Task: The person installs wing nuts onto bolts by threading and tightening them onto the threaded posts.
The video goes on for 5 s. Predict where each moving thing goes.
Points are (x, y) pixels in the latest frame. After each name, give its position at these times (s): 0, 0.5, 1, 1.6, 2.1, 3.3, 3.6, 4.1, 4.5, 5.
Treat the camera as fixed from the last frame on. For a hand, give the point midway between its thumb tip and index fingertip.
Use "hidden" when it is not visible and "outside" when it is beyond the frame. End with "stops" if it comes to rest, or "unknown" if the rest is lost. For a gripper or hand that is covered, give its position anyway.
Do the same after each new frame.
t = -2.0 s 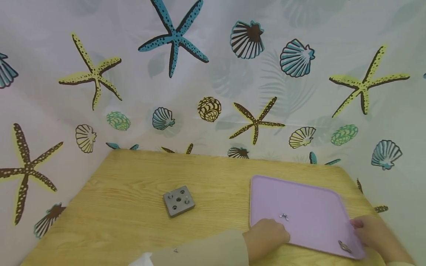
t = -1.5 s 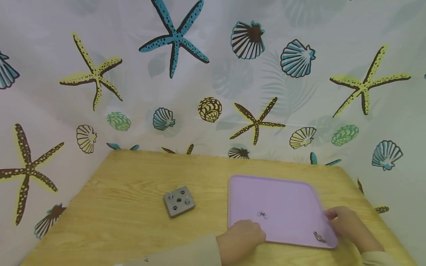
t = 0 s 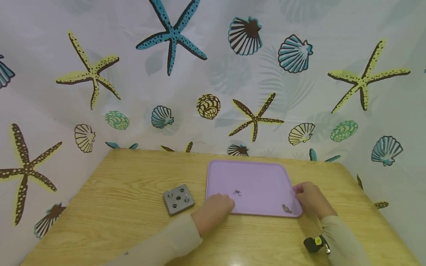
purple plastic tray: (251, 188) (251, 179) stops
gray metal block with threaded posts: (178, 199) (178, 199) (178, 199) (178, 199) (180, 198) (193, 208) (200, 212) (206, 214) stops
brass wing nut: (286, 209) (284, 199) (283, 195) (283, 197) (283, 196) (276, 187) (266, 186) (248, 191) (237, 198) (226, 208)
left hand: (229, 207) (228, 195) (228, 194) (213, 189) (177, 194) (194, 204) (200, 207) (205, 209) stops
right hand: (293, 190) (290, 182) (289, 180) (284, 190) (283, 195) (276, 189) (267, 188) (251, 193) (243, 199) (232, 207)

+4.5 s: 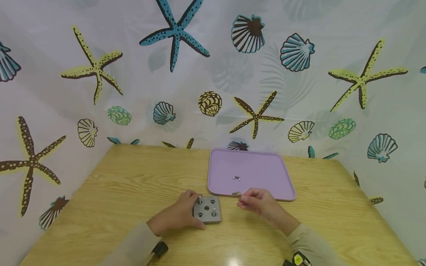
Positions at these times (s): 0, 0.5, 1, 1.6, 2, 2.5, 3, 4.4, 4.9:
brass wing nut: (238, 194) (226, 203) (222, 206) (218, 208) stops
right hand: (243, 195) (232, 203) (226, 204) (223, 205) (222, 205) (220, 206) stops

